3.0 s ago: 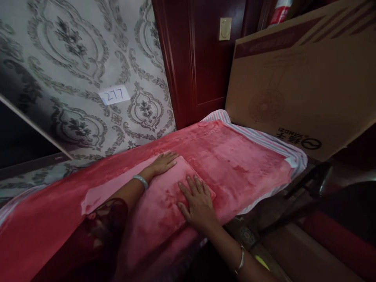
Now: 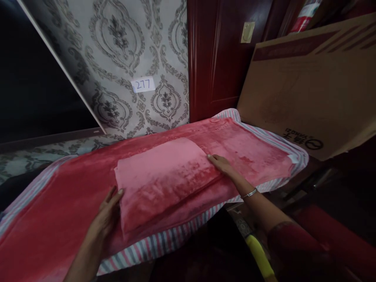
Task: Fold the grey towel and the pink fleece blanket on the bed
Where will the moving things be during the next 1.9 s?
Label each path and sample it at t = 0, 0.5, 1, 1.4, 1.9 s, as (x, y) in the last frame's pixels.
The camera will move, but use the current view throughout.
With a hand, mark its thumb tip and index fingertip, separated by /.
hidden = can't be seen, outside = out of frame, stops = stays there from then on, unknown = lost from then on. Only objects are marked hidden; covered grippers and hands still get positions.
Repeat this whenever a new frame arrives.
left hand: (124, 190)/(118, 184) (128, 183)/(111, 172) (122, 200)/(113, 191) (113, 192)/(112, 182) (138, 164)/(136, 161)
right hand: (207, 156)/(208, 163) (202, 156)/(205, 159) (174, 175)/(171, 166) (128, 233)/(113, 221) (124, 242)/(115, 228)

